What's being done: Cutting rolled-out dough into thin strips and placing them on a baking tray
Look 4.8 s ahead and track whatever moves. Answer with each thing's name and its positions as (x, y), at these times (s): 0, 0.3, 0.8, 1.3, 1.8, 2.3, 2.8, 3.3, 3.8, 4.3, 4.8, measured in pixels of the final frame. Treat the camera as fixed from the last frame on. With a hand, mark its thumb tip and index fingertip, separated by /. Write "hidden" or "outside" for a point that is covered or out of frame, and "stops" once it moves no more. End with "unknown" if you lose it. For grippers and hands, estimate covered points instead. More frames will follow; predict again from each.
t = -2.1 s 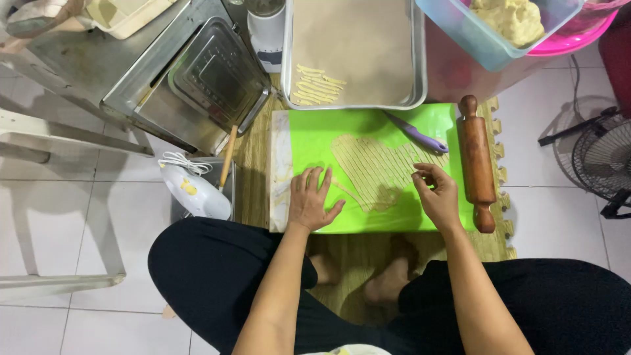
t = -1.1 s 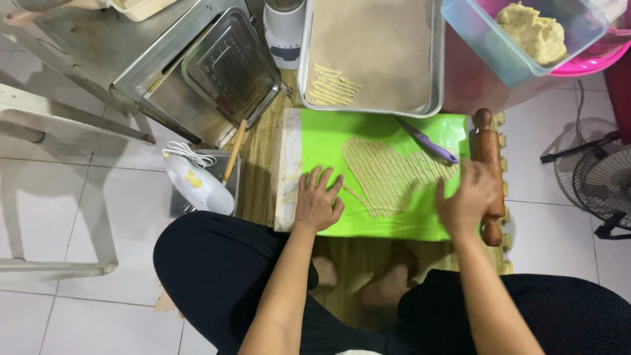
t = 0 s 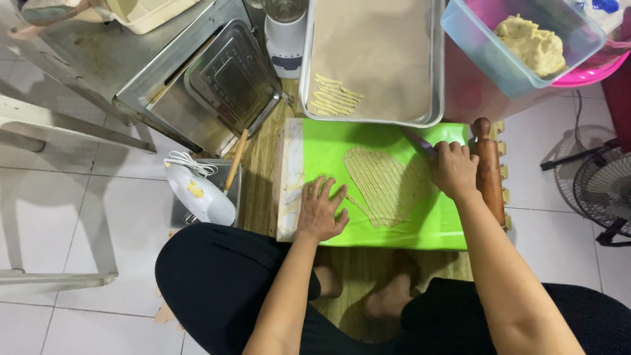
purple-handled knife: (426, 147) (435, 153) (459, 181) (459, 183) (460, 183) (459, 182) (456, 182) (427, 159) stops
small scrap of dough: (357, 205) (357, 205) (357, 205) (357, 205) (368, 217) (373, 222) (374, 220) (370, 210) (365, 199) (370, 196) hidden
left hand: (344, 211)/(346, 190) (342, 210)/(343, 187) (350, 213)/(349, 194) (357, 209)/(355, 193) (369, 223)/(380, 216) (381, 237)/(382, 224) (380, 227)/(381, 223) (384, 223)/(384, 221) (361, 190)/(372, 194) (362, 186)/(376, 191) (350, 181)/(373, 187)
right hand: (435, 160)/(440, 150) (441, 165)/(450, 158) (466, 201)/(474, 192) (465, 202)/(473, 192) (464, 201)/(473, 191) (463, 201)/(472, 191) (460, 201)/(468, 190) (439, 172)/(445, 162) (432, 161)/(431, 153) (377, 203)/(378, 194) (364, 231)/(360, 209)

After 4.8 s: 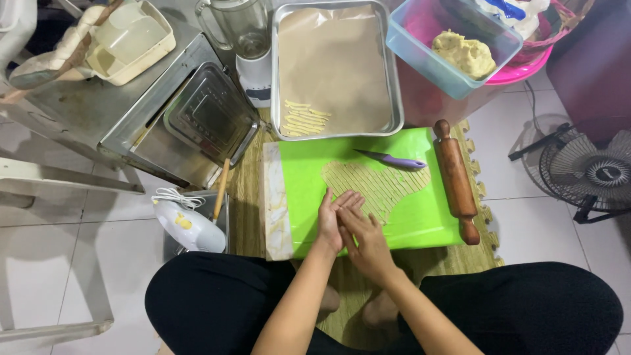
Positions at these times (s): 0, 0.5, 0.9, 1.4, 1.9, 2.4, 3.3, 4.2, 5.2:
left hand: (326, 187)/(350, 191) (325, 187)/(352, 192) (321, 179)/(339, 182) (303, 206)/(309, 186) (302, 206)/(307, 185) (302, 205)/(307, 184) (315, 183)/(316, 171) (319, 179)/(323, 166) (326, 175)/(328, 172)
right hand: (341, 228)/(336, 209) (339, 235)/(336, 206) (345, 215)/(342, 209) (338, 234)/(329, 219) (326, 237)/(325, 216) (329, 244)/(332, 218) (399, 169)/(398, 154) (395, 162)/(397, 153) (410, 163)/(415, 151)

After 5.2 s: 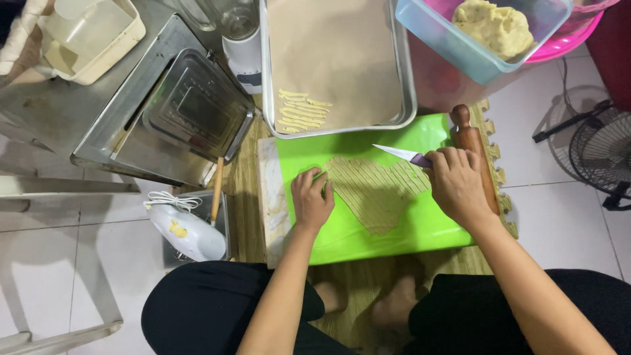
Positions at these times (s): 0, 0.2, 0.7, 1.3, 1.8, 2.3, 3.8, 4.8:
purple-handled knife: (414, 158) (419, 163) (407, 184) (377, 182) (371, 177) (370, 175) (376, 175) (413, 152)
thin dough strip: (332, 179) (332, 179) (333, 178) (332, 178) (332, 178) (331, 177) (332, 176) (345, 164)
left hand: (327, 181)/(329, 177) (329, 180)/(329, 179) (331, 177)/(332, 176) (332, 177)/(327, 166) (335, 184)/(327, 166) (334, 183)/(323, 164) (333, 181)/(323, 160) (338, 163)/(333, 144)
right hand: (424, 167)/(430, 154) (428, 175)/(435, 159) (415, 187)/(421, 181) (382, 181)/(384, 176) (378, 174)/(381, 170) (380, 173)/(381, 169) (382, 173)/(384, 169) (422, 164)/(421, 152)

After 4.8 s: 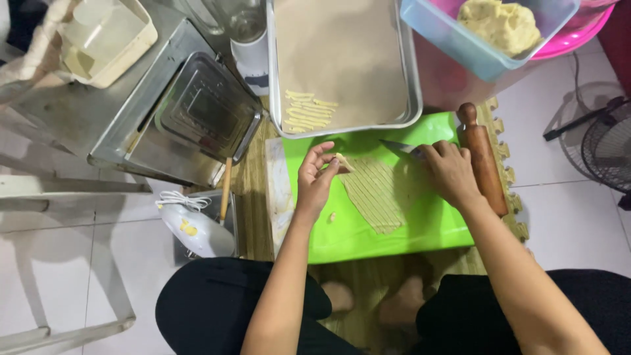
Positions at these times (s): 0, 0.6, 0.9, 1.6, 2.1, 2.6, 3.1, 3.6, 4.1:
purple-handled knife: (412, 151) (428, 159) stops
thin dough strip: (345, 164) (367, 157) (357, 150) (314, 102) (315, 99) (316, 99) (315, 101) (311, 102) (316, 102)
left hand: (336, 162)/(332, 144) (355, 148)/(348, 132) (349, 142)/(341, 134) (295, 115)/(309, 95) (300, 112)/(313, 94) (302, 107)/(314, 95) (303, 106)/(312, 98) (296, 106)/(305, 97) (298, 108)/(306, 99)
right hand: (423, 162)/(421, 150) (380, 158)/(370, 157) (363, 155)/(364, 156) (323, 105)/(330, 107) (322, 98)/(330, 100) (324, 101)/(332, 101) (323, 100)/(337, 101) (322, 100)/(337, 102) (332, 95)/(345, 98)

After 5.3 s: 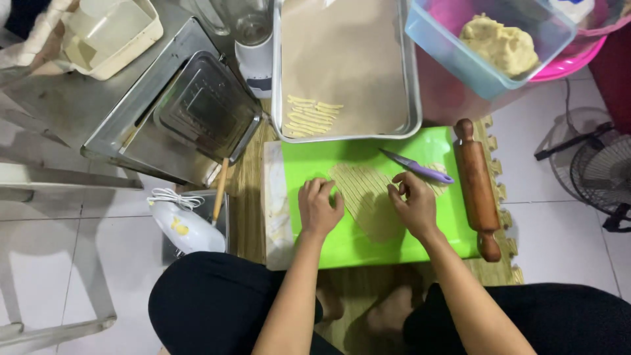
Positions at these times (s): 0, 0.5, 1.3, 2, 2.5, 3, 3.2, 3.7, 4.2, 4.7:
purple-handled knife: (417, 168) (417, 168) (417, 168) (407, 164) (419, 168) (388, 203) (383, 203) (385, 202) (394, 200) (422, 188)
thin dough strip: (351, 211) (351, 211) (351, 211) (343, 203) (345, 203) (343, 201) (342, 201) (342, 198) (336, 191) (348, 180)
left hand: (335, 191)/(335, 184) (343, 200)/(339, 199) (345, 203)/(347, 204) (342, 198)/(332, 187) (344, 206)/(333, 187) (342, 204)/(331, 185) (341, 204)/(330, 185) (339, 202)/(327, 184) (337, 198)/(324, 178) (349, 193)/(335, 165)
right hand: (390, 190)/(395, 183) (393, 219)/(395, 214) (399, 220)/(398, 216) (419, 176)/(421, 166) (427, 176)/(427, 168) (399, 202)/(399, 200) (393, 200)/(392, 198) (400, 196)/(396, 197) (411, 195)/(404, 192) (429, 197)/(431, 186)

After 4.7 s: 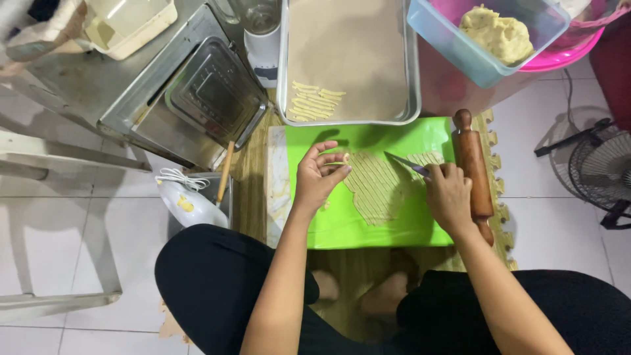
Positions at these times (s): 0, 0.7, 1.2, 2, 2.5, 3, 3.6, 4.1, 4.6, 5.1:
purple-handled knife: (418, 169) (436, 181) (436, 181) (436, 181) hidden hidden hidden hidden hidden hidden
thin dough strip: (347, 160) (366, 145) (366, 141) (319, 80) (302, 80) (300, 83) (299, 80) (308, 81) (309, 84) (316, 89)
left hand: (348, 170)/(335, 143) (351, 149)/(348, 128) (350, 145)/(345, 123) (293, 94)/(310, 74) (285, 92)/(295, 74) (288, 92)/(295, 78) (283, 87)/(288, 74) (300, 96)/(307, 83) (301, 97)/(305, 85) (306, 84)/(307, 83)
right hand: (426, 181)/(428, 170) (381, 173)/(372, 168) (373, 160)/(368, 158) (332, 87)/(336, 91) (312, 82)/(316, 85) (310, 84)/(318, 89) (312, 78)/(322, 88) (310, 61)/(318, 86) (309, 61)/(320, 87) (319, 64)/(322, 88)

